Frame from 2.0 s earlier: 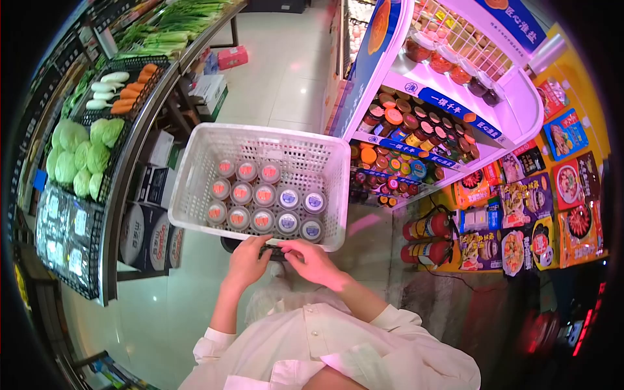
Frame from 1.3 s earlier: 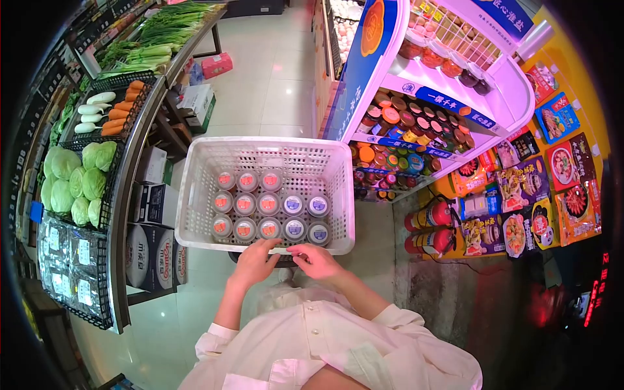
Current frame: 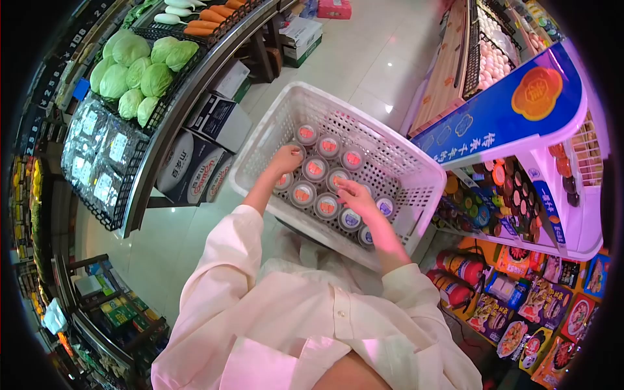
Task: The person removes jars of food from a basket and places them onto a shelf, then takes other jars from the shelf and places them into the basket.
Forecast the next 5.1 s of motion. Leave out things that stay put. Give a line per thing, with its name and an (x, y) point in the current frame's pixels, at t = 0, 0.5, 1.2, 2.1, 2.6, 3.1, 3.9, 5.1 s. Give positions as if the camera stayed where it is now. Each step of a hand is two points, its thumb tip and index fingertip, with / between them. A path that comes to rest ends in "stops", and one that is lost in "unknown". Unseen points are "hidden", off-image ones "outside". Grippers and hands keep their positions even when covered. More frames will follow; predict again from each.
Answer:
clear food jar with red lid label: (306, 135) (306, 135) (306, 137) (370, 205) (429, 271) (408, 355) (470, 368) (582, 227)
left hand: (302, 155)/(298, 149) (297, 137)/(295, 140) (298, 142)/(292, 141) (351, 211)/(347, 200) (408, 291)/(420, 245) (398, 369)/(410, 331) (454, 385)/(473, 358) (570, 241)/(585, 209)
right hand: (338, 193)/(337, 182) (314, 148)/(318, 148) (309, 142)/(319, 142) (383, 215)/(383, 202) (446, 292)/(447, 266) (411, 372)/(437, 345) (471, 372)/(484, 353) (585, 251)/(586, 226)

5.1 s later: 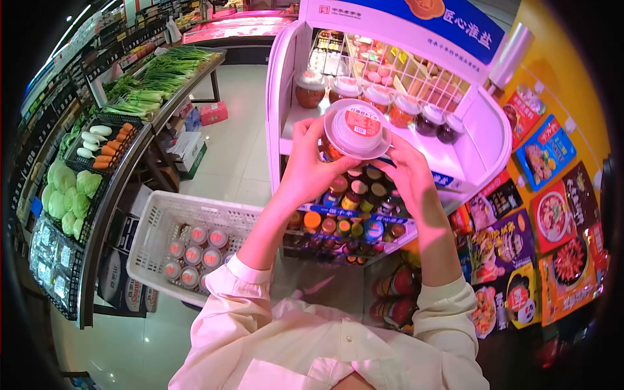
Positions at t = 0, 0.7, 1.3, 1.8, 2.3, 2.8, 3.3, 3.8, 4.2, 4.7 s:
clear food jar with red lid label: (355, 133) (320, 104) (310, 101) (307, 98) (308, 98) (308, 98) (303, 105) stops
left hand: (354, 161)/(336, 114) (326, 123)/(308, 111) (314, 123)/(300, 110) (311, 122)/(292, 99) (314, 123)/(293, 99) (313, 125)/(293, 99) (311, 120)/(296, 96) (314, 128)/(302, 97) (331, 279)/(336, 261) (290, 346)/(294, 334)
right hand: (395, 146)/(377, 125) (338, 109)/(330, 108) (323, 103)/(319, 103) (318, 100)/(313, 101) (318, 99)/(313, 104) (318, 105)/(318, 107) (327, 128)/(329, 108) (348, 182)/(347, 166) (347, 273)/(350, 255) (293, 341)/(290, 324)

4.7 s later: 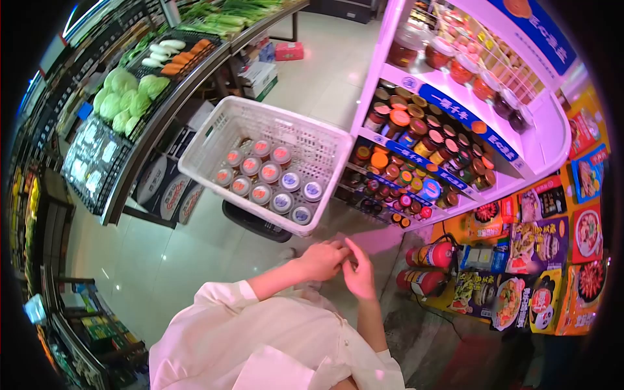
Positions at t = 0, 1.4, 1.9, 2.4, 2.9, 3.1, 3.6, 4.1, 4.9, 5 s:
clear food jar with red lid label: (235, 157) (235, 157) (235, 157) (234, 160) (233, 158) (234, 150) (242, 155) (287, 192) (457, 223) (470, 200)
left hand: (339, 264)/(348, 252) (233, 149)/(235, 148) (231, 158)/(227, 160) (229, 161)/(227, 161) (227, 159)/(223, 157) (228, 151)/(225, 149) (229, 150)/(234, 148) (266, 189)/(271, 182) (438, 221)/(435, 208) (455, 200)/(451, 187)
right hand: (343, 260)/(347, 240) (254, 166)/(259, 160) (246, 167)/(248, 164) (247, 167)/(250, 164) (251, 169)/(254, 164) (249, 163)/(253, 160) (248, 156)/(261, 155) (308, 201)/(319, 185) (442, 245)/(480, 224) (457, 224)/(492, 205)

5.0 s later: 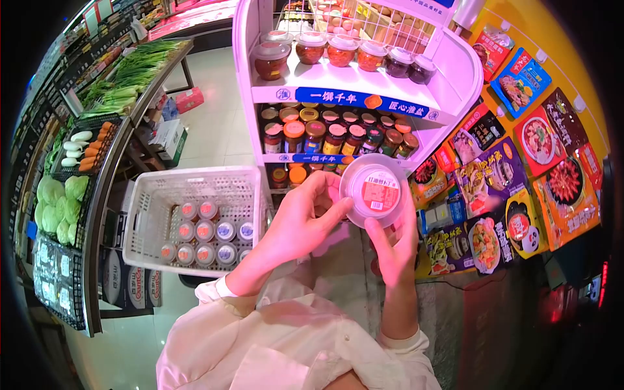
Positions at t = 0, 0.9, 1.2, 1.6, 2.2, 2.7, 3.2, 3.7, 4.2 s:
clear food jar with red lid label: (373, 191) (331, 51) (318, 54) (316, 54) (312, 54) stops
left hand: (350, 203)/(343, 189) (331, 59)/(320, 51) (316, 57)/(312, 55) (313, 58)/(307, 57) (310, 59)/(297, 55) (306, 59)/(298, 55) stops
right hand: (368, 222)/(403, 181) (333, 67)/(340, 48) (318, 67)/(326, 55) (315, 73)/(329, 58) (315, 77)/(326, 61) stops

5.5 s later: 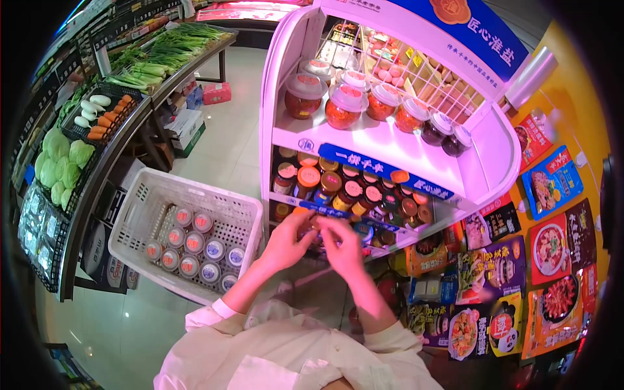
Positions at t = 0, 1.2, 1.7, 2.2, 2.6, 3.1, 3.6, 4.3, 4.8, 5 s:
clear food jar with red lid label: (153, 251) (153, 251) (153, 251) (153, 251) (156, 253) (149, 238) (159, 236) (256, 326) (317, 354) (347, 342)
left hand: (312, 235)/(312, 210) (194, 306)/(197, 293) (146, 241)/(149, 235) (153, 241)/(155, 241) (158, 244)/(162, 244) (149, 227)/(154, 227) (150, 217)/(157, 214) (237, 336)/(244, 305) (305, 367)/(310, 334) (334, 353)/(341, 321)
right hand: (324, 231)/(321, 220) (205, 311)/(202, 299) (157, 266)/(158, 256) (160, 255)/(162, 249) (159, 248)/(160, 243) (155, 240)/(162, 232) (172, 245)/(180, 234) (275, 349)/(282, 328) (340, 372)/(346, 352) (364, 363)/(374, 343)

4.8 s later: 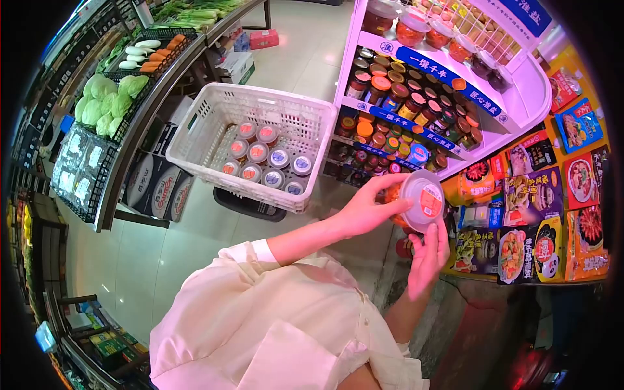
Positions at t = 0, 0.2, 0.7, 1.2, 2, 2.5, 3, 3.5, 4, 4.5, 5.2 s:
clear food jar with red lid label: (414, 201) (440, 188) (487, 74) (452, 49) (442, 47) stops
left hand: (410, 205)/(409, 177) (436, 186)/(436, 163) (478, 58)/(472, 50) (448, 42)/(447, 44) (443, 44)/(430, 32) (446, 47)/(432, 30) (447, 51)/(436, 29) (454, 58)/(458, 44) (425, 141)/(429, 129) (398, 192)/(403, 179) (246, 164)/(250, 155)
right hand: (434, 225)/(436, 209) (456, 213)/(459, 198) (498, 84)/(501, 80) (466, 54)/(464, 50) (453, 54)/(459, 50) (452, 56)/(462, 49) (454, 58)/(464, 46) (468, 59)/(472, 50) (420, 150)/(420, 138) (391, 197)/(391, 184) (269, 179)/(273, 163)

